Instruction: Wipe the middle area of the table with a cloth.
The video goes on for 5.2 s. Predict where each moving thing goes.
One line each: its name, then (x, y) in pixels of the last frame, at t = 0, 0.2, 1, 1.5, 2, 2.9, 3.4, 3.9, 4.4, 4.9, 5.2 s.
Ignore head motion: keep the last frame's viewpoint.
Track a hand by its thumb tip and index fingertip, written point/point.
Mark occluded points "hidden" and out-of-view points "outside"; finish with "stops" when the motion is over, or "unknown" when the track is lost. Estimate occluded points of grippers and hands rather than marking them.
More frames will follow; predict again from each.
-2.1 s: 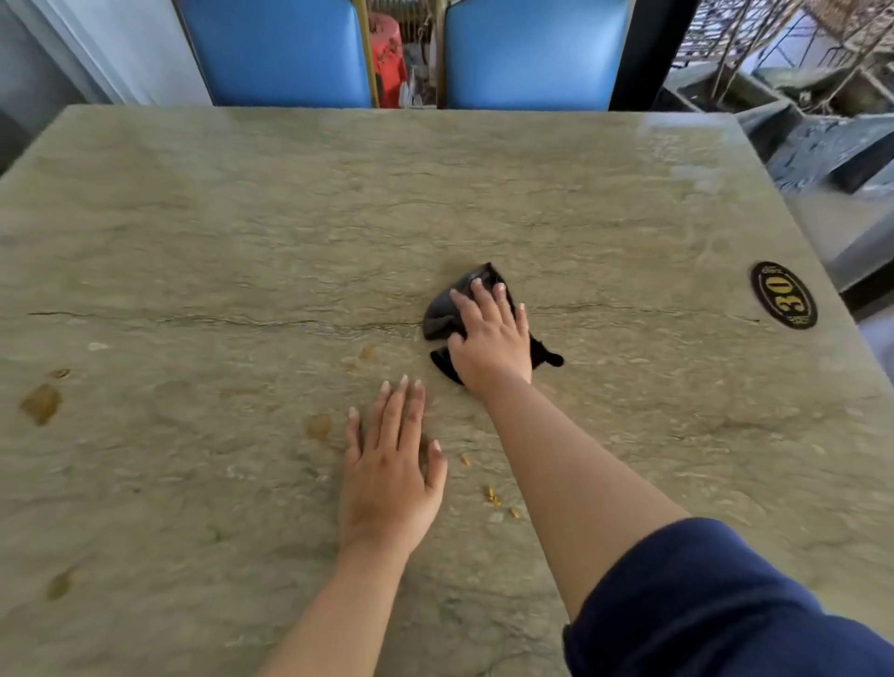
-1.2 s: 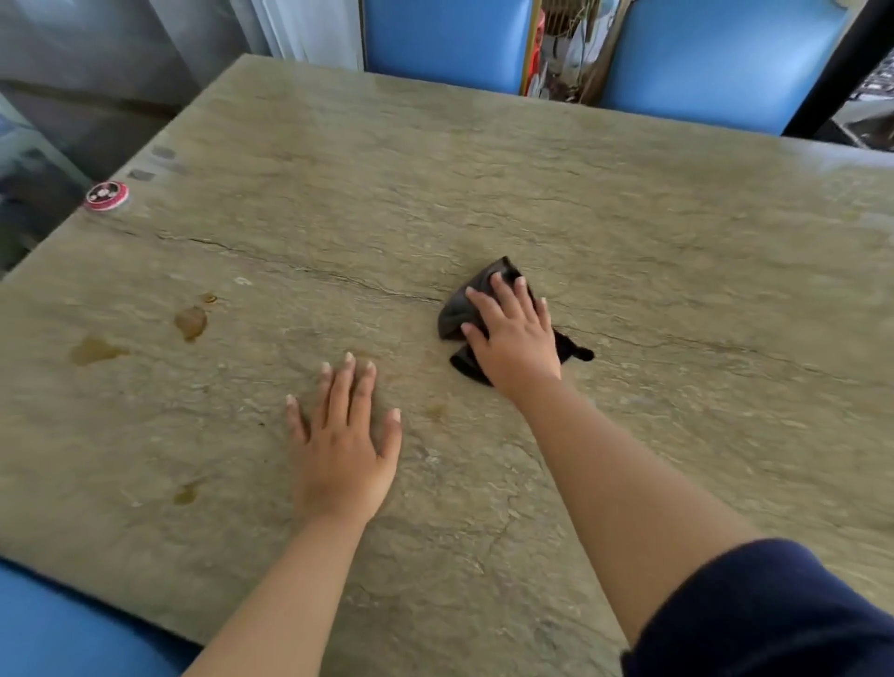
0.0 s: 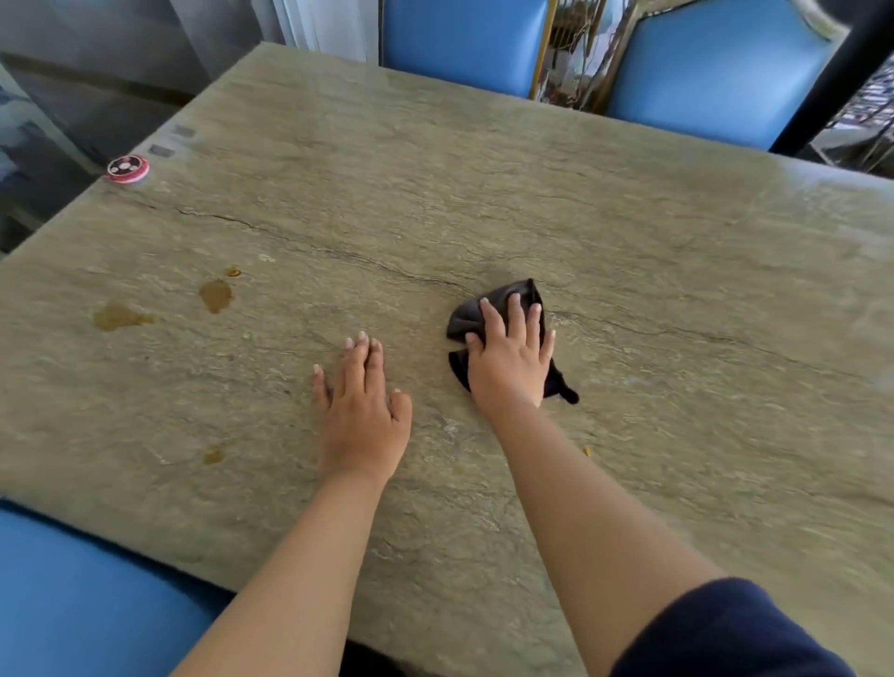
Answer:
dark gray cleaning cloth: (503, 338) (424, 347) (373, 289) (335, 267) (299, 212) (234, 287) (245, 317) (231, 314) (206, 306) (75, 300) (139, 270)
left hand: (393, 388)/(374, 344) (347, 361)/(358, 336) (303, 344)/(286, 296) (307, 299)/(298, 257) (330, 226)/(321, 198) (232, 310)/(255, 287) (250, 351)/(275, 323) (247, 341)/(265, 306) (68, 344)/(6, 316) (42, 353)/(15, 319) (10, 355)/(9, 321)
right hand: (474, 329)/(487, 298) (392, 349)/(398, 310) (356, 291)/(342, 264) (389, 264)/(383, 238) (384, 271)/(403, 243) (305, 260)/(316, 227) (292, 316)/(295, 276) (291, 323)/(297, 283) (149, 323)/(172, 282) (31, 335)/(29, 301) (94, 287)/(105, 253)

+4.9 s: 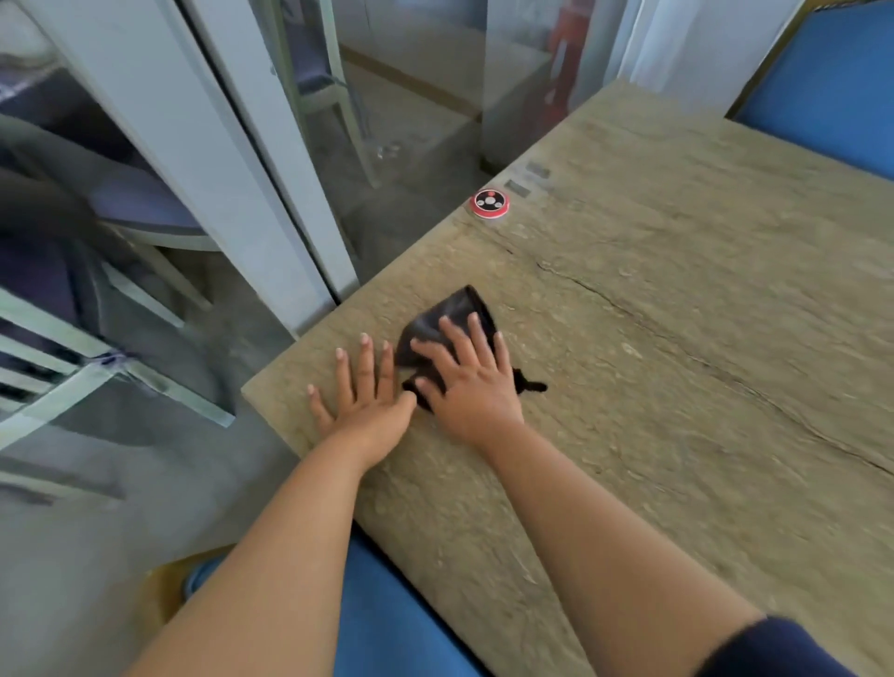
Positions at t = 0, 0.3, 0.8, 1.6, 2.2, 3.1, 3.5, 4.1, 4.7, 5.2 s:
dark gray cleaning cloth: (455, 348) (506, 327) (443, 288) (365, 358) (487, 431) (627, 516) (569, 613) (501, 550) outside outside
left hand: (412, 389)/(391, 343) (395, 388)/(387, 344) (334, 412)/(297, 351) (307, 343)/(295, 339) (405, 421)/(397, 363) (552, 441)/(537, 387) (556, 450)/(535, 388) (557, 423)/(543, 388) (661, 567)/(686, 509) (668, 565)/(692, 505)
right hand: (417, 374)/(415, 335) (466, 334)/(475, 297) (404, 302)/(416, 267) (325, 392)/(327, 346) (434, 451)/(450, 398) (584, 543)/(585, 487) (545, 674)/(517, 599) (487, 584)/(440, 529) outside outside/(804, 613)

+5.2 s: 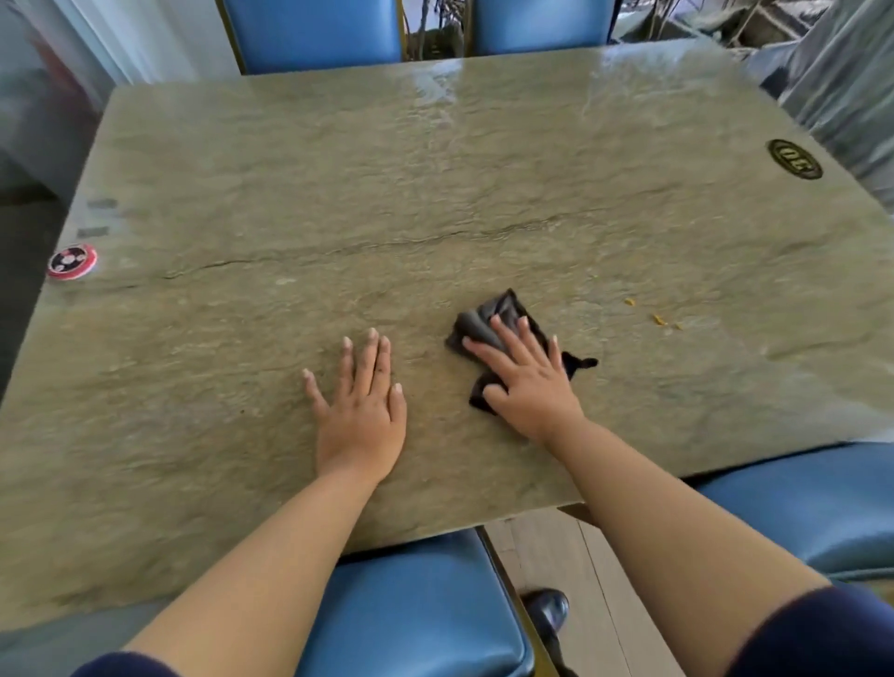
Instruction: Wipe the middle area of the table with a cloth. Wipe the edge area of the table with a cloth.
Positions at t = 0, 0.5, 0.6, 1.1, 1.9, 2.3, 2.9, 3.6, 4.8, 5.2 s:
dark gray cleaning cloth: (506, 346) (499, 368) (524, 340) (507, 402) (512, 280) (606, 301) (619, 262) (634, 292) (563, 410) (634, 342)
left hand: (393, 382)/(377, 337) (385, 384)/(373, 339) (389, 385)/(372, 339) (520, 392)/(496, 340) (534, 291)/(538, 262) (623, 308)/(642, 288) (641, 262)/(659, 239) (650, 294)/(671, 291) (540, 320)/(534, 294) (562, 329)/(559, 294)
right hand: (486, 384)/(466, 335) (498, 409)/(462, 366) (501, 374)/(485, 326) (572, 385)/(554, 355) (717, 341)/(735, 317) (714, 341)/(733, 316) (738, 341)/(749, 309) (738, 343)/(747, 312) (515, 420)/(530, 360) (602, 335)/(609, 296)

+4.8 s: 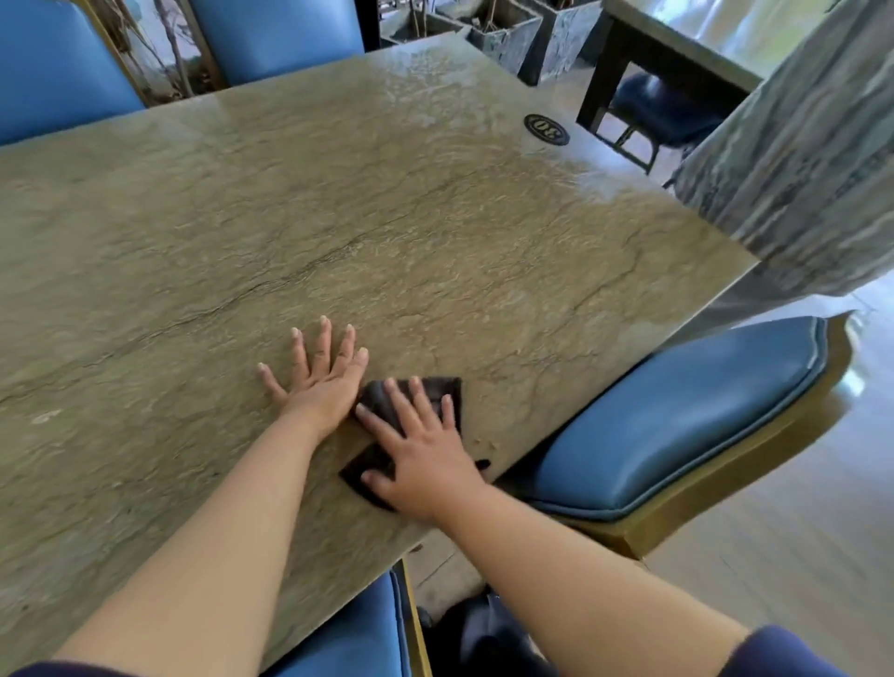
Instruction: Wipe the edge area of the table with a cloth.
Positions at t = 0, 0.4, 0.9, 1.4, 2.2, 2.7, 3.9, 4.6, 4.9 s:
dark gray cleaning cloth: (408, 436) (457, 340) (529, 354) (522, 363) (573, 349) (488, 405) (471, 421) (431, 479) (476, 451)
left hand: (361, 353)/(351, 327) (385, 355)/(373, 320) (392, 357)/(371, 319) (432, 359)/(411, 317) (428, 364)/(407, 319) (412, 417)/(399, 373) (373, 466)/(301, 420) (358, 456)/(309, 419) (358, 458)/(306, 419)
right hand: (364, 467)/(360, 400) (426, 344)/(421, 305) (497, 347)/(516, 308) (472, 369)/(488, 330) (544, 342)/(564, 306) (475, 433)/(444, 379) (463, 452)/(430, 397) (449, 515)/(384, 492) (492, 475)/(449, 462)

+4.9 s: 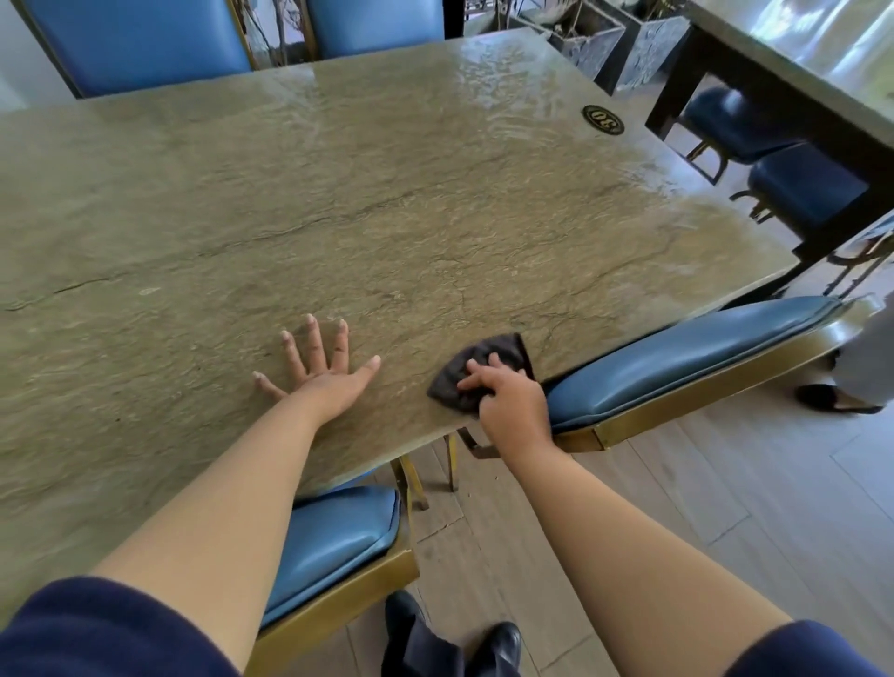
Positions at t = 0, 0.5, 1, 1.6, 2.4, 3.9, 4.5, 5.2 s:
dark gray cleaning cloth: (486, 373) (456, 310) (423, 308) (429, 299) (567, 320) (610, 245) (645, 262) (690, 208)
left hand: (385, 359)/(347, 325) (375, 363)/(342, 323) (372, 360)/(344, 321) (454, 281)/(421, 260) (587, 330)/(587, 300) (634, 253)/(624, 225) (668, 271)/(654, 238) (696, 195)/(672, 187)
right hand: (497, 395)/(461, 378) (440, 335)/(422, 293) (428, 323)/(383, 299) (508, 284)/(491, 250) (596, 255)/(561, 237) (694, 249)/(659, 224) (718, 275)/(703, 234) (766, 215)/(743, 193)

